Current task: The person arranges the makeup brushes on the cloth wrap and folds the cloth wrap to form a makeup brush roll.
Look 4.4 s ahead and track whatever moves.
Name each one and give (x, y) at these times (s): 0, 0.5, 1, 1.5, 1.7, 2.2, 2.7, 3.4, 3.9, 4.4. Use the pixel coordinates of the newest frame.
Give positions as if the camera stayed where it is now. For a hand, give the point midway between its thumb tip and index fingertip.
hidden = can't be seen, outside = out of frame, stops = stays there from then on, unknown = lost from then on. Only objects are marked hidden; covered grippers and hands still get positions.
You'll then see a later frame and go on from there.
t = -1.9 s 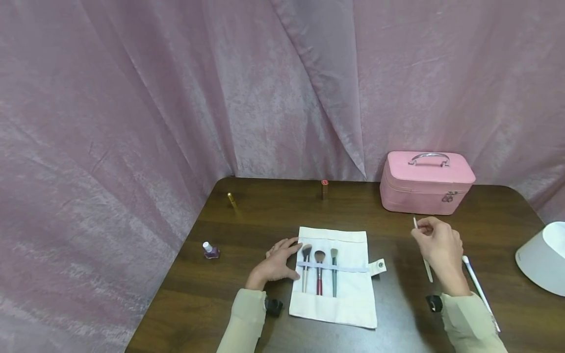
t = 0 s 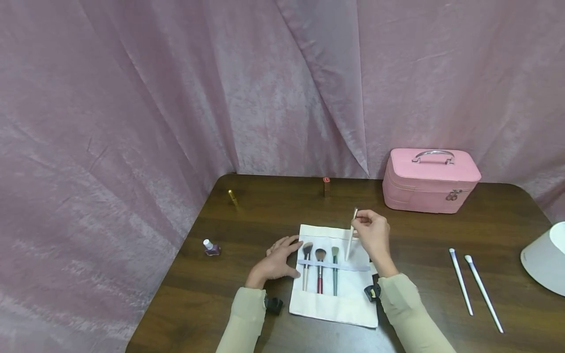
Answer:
thin cream brush with dark tip: (351, 234) (349, 242) (347, 245) (346, 254) (346, 257) (345, 262) (346, 270) stops
right hand: (351, 218) (349, 226) (347, 230) (344, 238) (343, 241) (343, 245) (344, 252) (343, 260) (343, 248) (362, 236)

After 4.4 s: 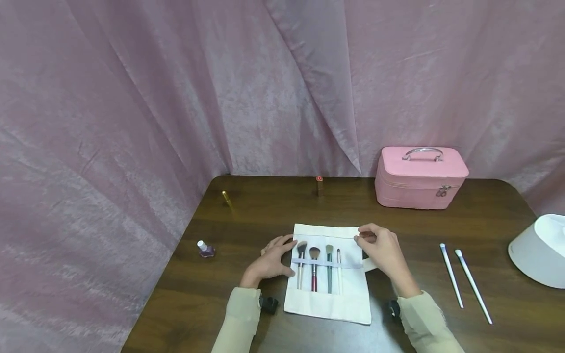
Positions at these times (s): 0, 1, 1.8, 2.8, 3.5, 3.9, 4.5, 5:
white and lilac makeup brush: (452, 276) hidden (451, 276) (439, 267) (413, 247) (392, 237) (373, 221) (354, 228)
right hand: (354, 234) (419, 242) (442, 254) (431, 244) (409, 229) (387, 218) (371, 206) (353, 215)

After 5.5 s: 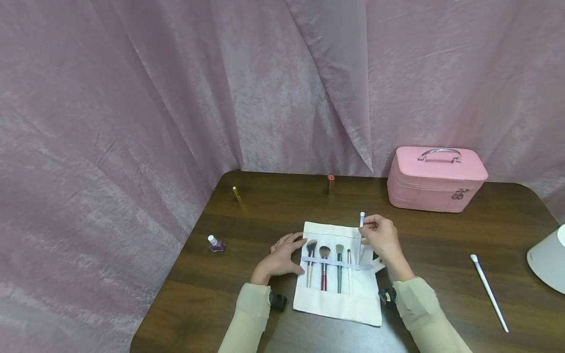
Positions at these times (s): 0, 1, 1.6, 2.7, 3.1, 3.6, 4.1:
white and lilac makeup brush: (361, 239) (359, 260) (360, 266) (359, 272) stops
right hand: (358, 225) (357, 244) (356, 248) (357, 256) (359, 259) (360, 254) (375, 234)

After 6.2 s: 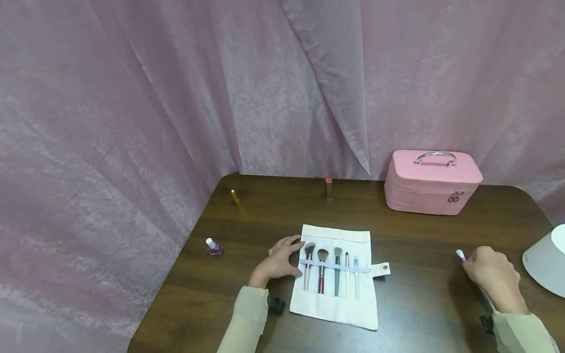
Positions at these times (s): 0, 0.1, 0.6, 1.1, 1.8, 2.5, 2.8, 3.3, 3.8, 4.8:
white and lilac makeup brush: hidden (477, 282) (457, 267) (432, 251) (396, 235) (371, 234) (366, 239) (365, 254) (366, 266) (365, 275)

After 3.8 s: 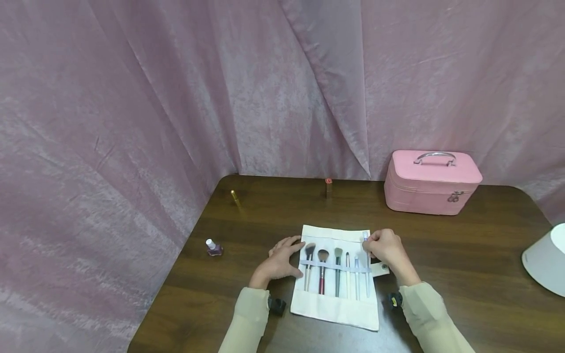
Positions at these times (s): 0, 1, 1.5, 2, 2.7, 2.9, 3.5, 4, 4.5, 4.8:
white and lilac makeup brush: (366, 267) (366, 275) (366, 278) (367, 279) (366, 279) (366, 279) (366, 279) (367, 278) (367, 275) (370, 271)
right hand: (363, 246) (363, 256) (363, 263) (365, 266) (362, 259) (368, 258) (372, 270) (334, 312) (332, 316) (338, 309)

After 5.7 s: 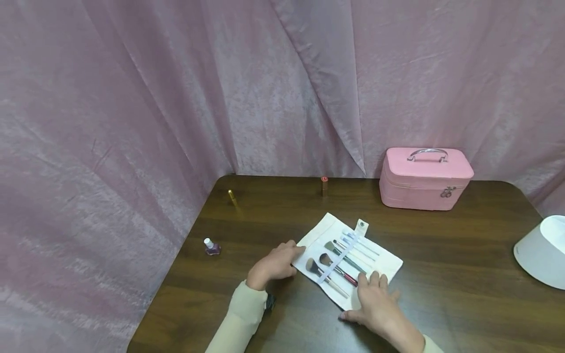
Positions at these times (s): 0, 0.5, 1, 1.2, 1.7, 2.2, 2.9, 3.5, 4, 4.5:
white cloth brush wrap: (345, 262) (346, 260) (346, 260) (345, 258) (345, 254) stops
white and lilac makeup brush: (358, 250) (353, 242) (349, 241) (350, 240) (350, 240) (350, 244) stops
white and lilac makeup brush: (361, 244) (355, 235) (349, 234) (349, 234) (349, 233) (348, 237) stops
left hand: (297, 258) (299, 275) (306, 280) (307, 279) (305, 277) (307, 266) (310, 247) (325, 267) (325, 263) (326, 262)
right hand: (348, 294) (361, 283) (373, 278) (375, 272) (376, 267) (373, 262) (372, 251) (372, 248) (363, 256) (361, 259)

